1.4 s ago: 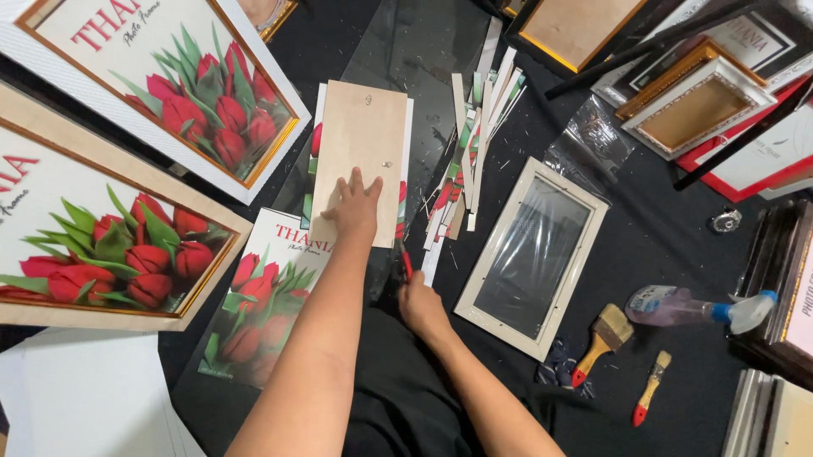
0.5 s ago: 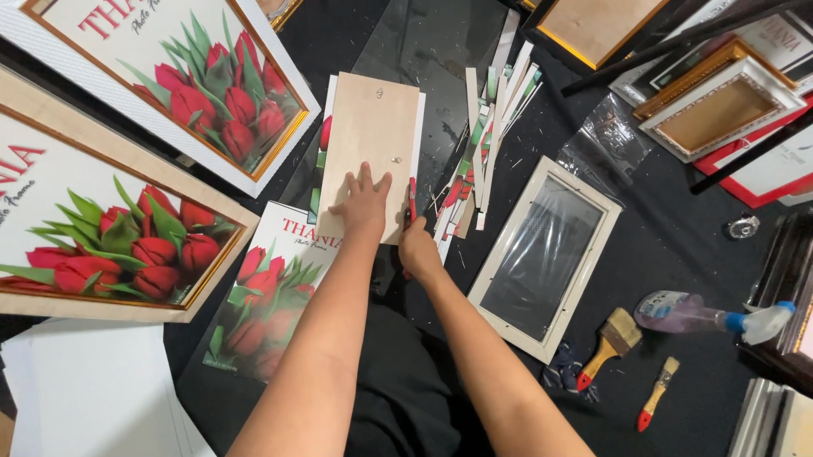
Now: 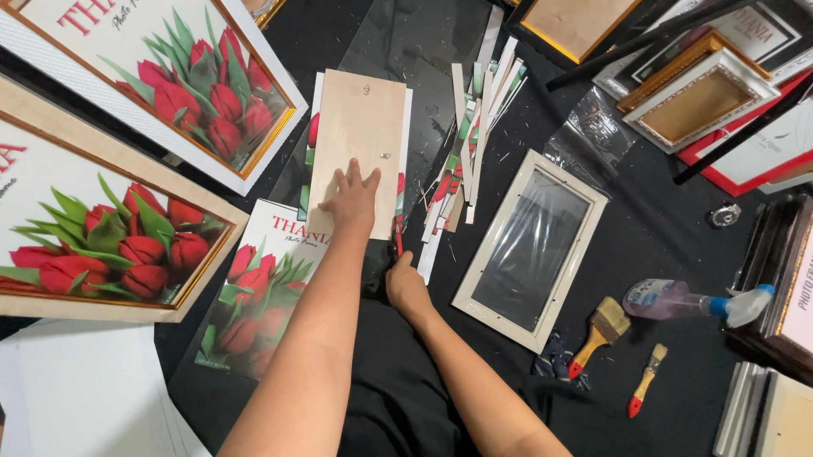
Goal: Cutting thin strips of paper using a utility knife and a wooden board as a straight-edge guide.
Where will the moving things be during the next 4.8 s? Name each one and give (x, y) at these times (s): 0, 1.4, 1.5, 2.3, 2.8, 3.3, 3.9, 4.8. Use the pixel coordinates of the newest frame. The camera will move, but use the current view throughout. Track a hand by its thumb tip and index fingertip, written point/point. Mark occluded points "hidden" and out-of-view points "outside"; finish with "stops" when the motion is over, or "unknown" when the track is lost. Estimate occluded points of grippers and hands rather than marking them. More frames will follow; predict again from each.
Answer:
red utility knife: (399, 244) (400, 236) (400, 248) (430, 166) (410, 192) (400, 242) (402, 232) (401, 246)
right hand: (397, 272)/(399, 267) (396, 263)/(402, 256) (398, 277)/(402, 271) (405, 184)/(428, 184) (409, 214)/(412, 215) (399, 269)/(403, 265) (398, 254)/(399, 256) (397, 272)/(401, 271)

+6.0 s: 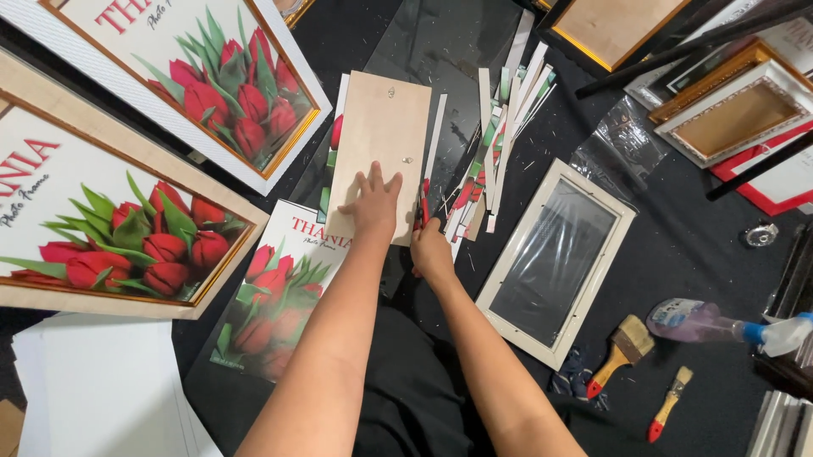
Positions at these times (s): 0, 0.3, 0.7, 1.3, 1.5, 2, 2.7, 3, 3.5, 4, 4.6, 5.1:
light wooden backing board: (380, 157) (380, 157) (380, 157) (380, 157) (380, 157) (380, 157) (380, 157) (382, 158) (386, 166) (395, 164) (458, 178) (550, 253)
red utility knife: (424, 209) (422, 225) (413, 253) (432, 249) (423, 237) (450, 227) (462, 208) (458, 219) (468, 248) stops
tulip-printed paper sheets with beige back: (375, 159) (375, 159) (375, 159) (375, 159) (375, 159) (375, 159) (375, 159) (377, 162) (380, 167) (390, 164) (454, 204) (556, 266)
thin white and red paper strip: (431, 159) (431, 159) (431, 159) (437, 174) (438, 170) (436, 173) (475, 137) (493, 156) stops
left hand: (376, 216)/(398, 178) (376, 214)/(397, 177) (377, 215)/(397, 176) (378, 216)/(398, 177) (376, 216)/(398, 177) (376, 217)/(398, 177) (375, 212)/(382, 170) (380, 209)/(349, 179) (370, 227)/(345, 191) (377, 227)/(353, 189) (409, 209)/(407, 174) (478, 250)/(444, 220)
right hand: (422, 232)/(422, 236) (418, 251)/(420, 252) (409, 284)/(413, 280) (425, 276)/(428, 278) (423, 262)/(424, 265) (432, 246)/(448, 244) (459, 237)/(475, 217) (449, 240)/(471, 220) (420, 202)/(429, 191) (421, 183)/(431, 183) (487, 193)/(489, 190) (627, 254)/(688, 239)

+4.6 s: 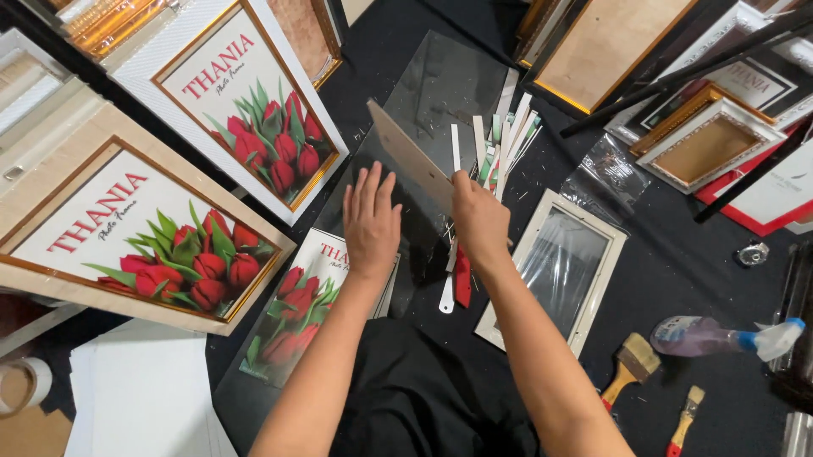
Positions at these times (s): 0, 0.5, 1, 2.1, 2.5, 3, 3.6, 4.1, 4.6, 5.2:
light wooden backing board: (426, 168) (501, 225) (512, 243) (493, 205) (490, 203) (493, 202) (505, 245) (506, 246) (510, 239) (507, 238)
tulip-printed paper sheets with beige back: (430, 196) (496, 222) (513, 245) (501, 210) (498, 208) (500, 208) (509, 244) (510, 245) (515, 236) (512, 236)
left hand: (396, 204)/(393, 175) (451, 235)/(425, 216) (465, 238)/(451, 218) (448, 216)/(441, 204) (448, 215)/(440, 205) (451, 216)/(442, 206) (441, 209)/(446, 191) (465, 233)/(465, 209) stops
right hand: (458, 192)/(459, 188) (560, 223)/(605, 210) (529, 267)/(544, 258) (538, 225)/(532, 221) (536, 224)/(532, 217) (529, 226)/(528, 225) (534, 254)/(541, 251) (572, 260)/(588, 238) (549, 254)/(560, 241) (542, 256)/(558, 243)

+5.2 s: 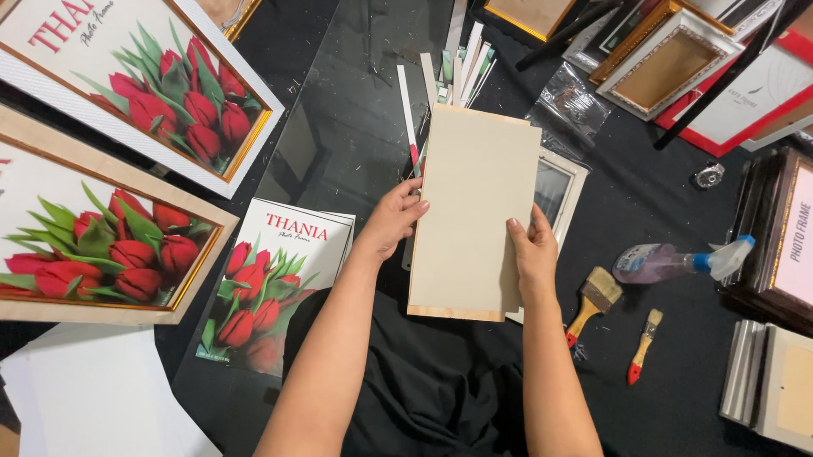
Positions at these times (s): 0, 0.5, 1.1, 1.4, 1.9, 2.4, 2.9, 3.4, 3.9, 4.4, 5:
light wooden backing board: (470, 213) (470, 212) (472, 211) (475, 209) (468, 233) (484, 253) (404, 180) (341, 167) stops
tulip-printed paper sheets with beige back: (475, 211) (475, 209) (477, 209) (481, 208) (482, 239) (496, 260) (415, 184) (349, 170) stops
left hand: (429, 205)/(426, 183) (427, 205)/(426, 182) (426, 205)/(428, 184) (425, 205)/(428, 184) (406, 190)/(419, 194) (422, 218)/(426, 216) (359, 192)/(353, 184) (307, 178)/(301, 175) (307, 186)/(300, 184) (304, 187)/(297, 185) (345, 219)/(353, 165)
right hand: (513, 222)/(530, 204) (514, 221)/(532, 203) (515, 223)/(531, 205) (507, 231)/(517, 214) (540, 237)/(528, 236) (537, 257)/(528, 258) (471, 188)/(449, 196) (378, 187)/(394, 173) (367, 194)/(372, 174) (370, 199)/(369, 176) (374, 186)/(375, 174)

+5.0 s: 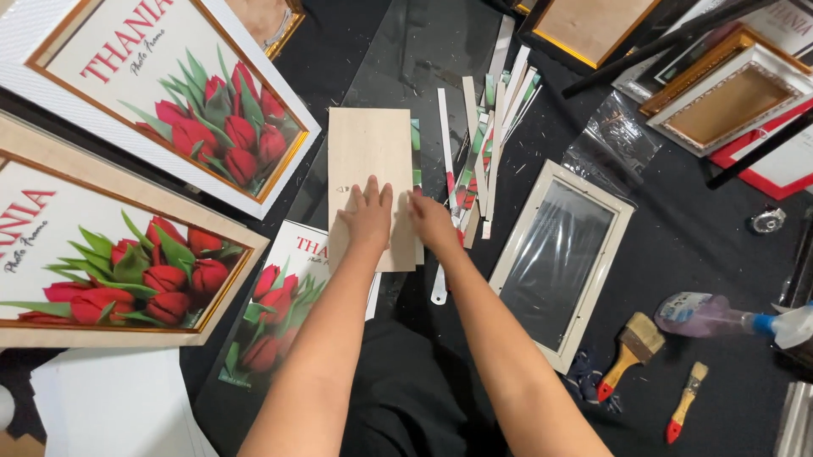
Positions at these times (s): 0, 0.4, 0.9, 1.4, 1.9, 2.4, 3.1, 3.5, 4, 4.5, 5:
red utility knife: (460, 236) (451, 243) (443, 149) (410, 130) (404, 134) (404, 180) (409, 253) (419, 211) (406, 127) (398, 161) (407, 229)
left hand: (377, 243)/(387, 188) (373, 230)/(384, 187) (371, 227)/(386, 186) (372, 238)/(383, 187) (376, 241)/(383, 187) (376, 235)/(384, 188) (370, 229)/(383, 187) (370, 232)/(383, 186) (371, 238)/(382, 186) (372, 236)/(381, 187) (371, 231)/(383, 187)
right hand: (407, 211)/(409, 198) (438, 250)/(463, 232) (444, 159)/(442, 164) (415, 155)/(419, 152) (413, 159)/(414, 159) (411, 202)/(415, 199) (416, 272)/(419, 267) (423, 227)/(429, 228) (412, 147)/(418, 150) (408, 187)/(410, 185) (414, 248)/(416, 246)

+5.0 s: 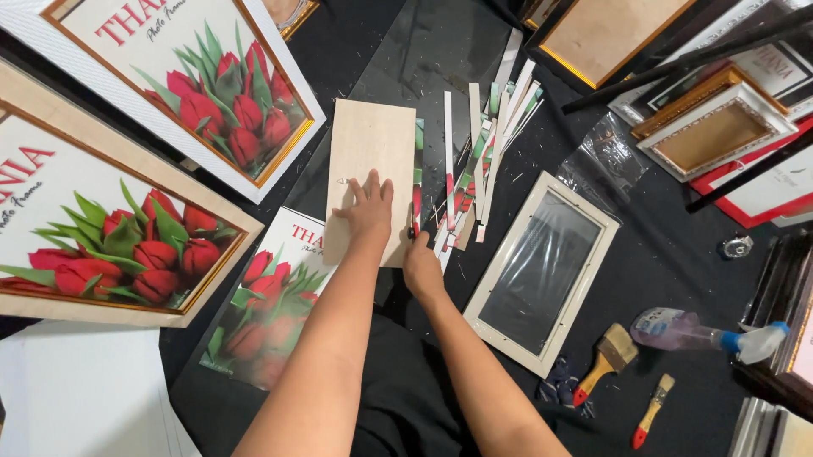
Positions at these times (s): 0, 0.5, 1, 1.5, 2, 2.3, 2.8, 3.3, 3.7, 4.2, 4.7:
red utility knife: (414, 228) (431, 167) (419, 135) (416, 190) (418, 236) (435, 214) (419, 133) (419, 173) (418, 214) (422, 250) (444, 154)
right hand: (413, 248)/(415, 246) (420, 180)/(426, 181) (418, 151)/(421, 152) (414, 209)/(414, 209) (418, 257)/(420, 254) (428, 227)/(430, 232) (415, 150)/(421, 153) (416, 194)/(417, 195) (416, 234)/(418, 234) (419, 267)/(425, 270) (421, 177)/(445, 167)

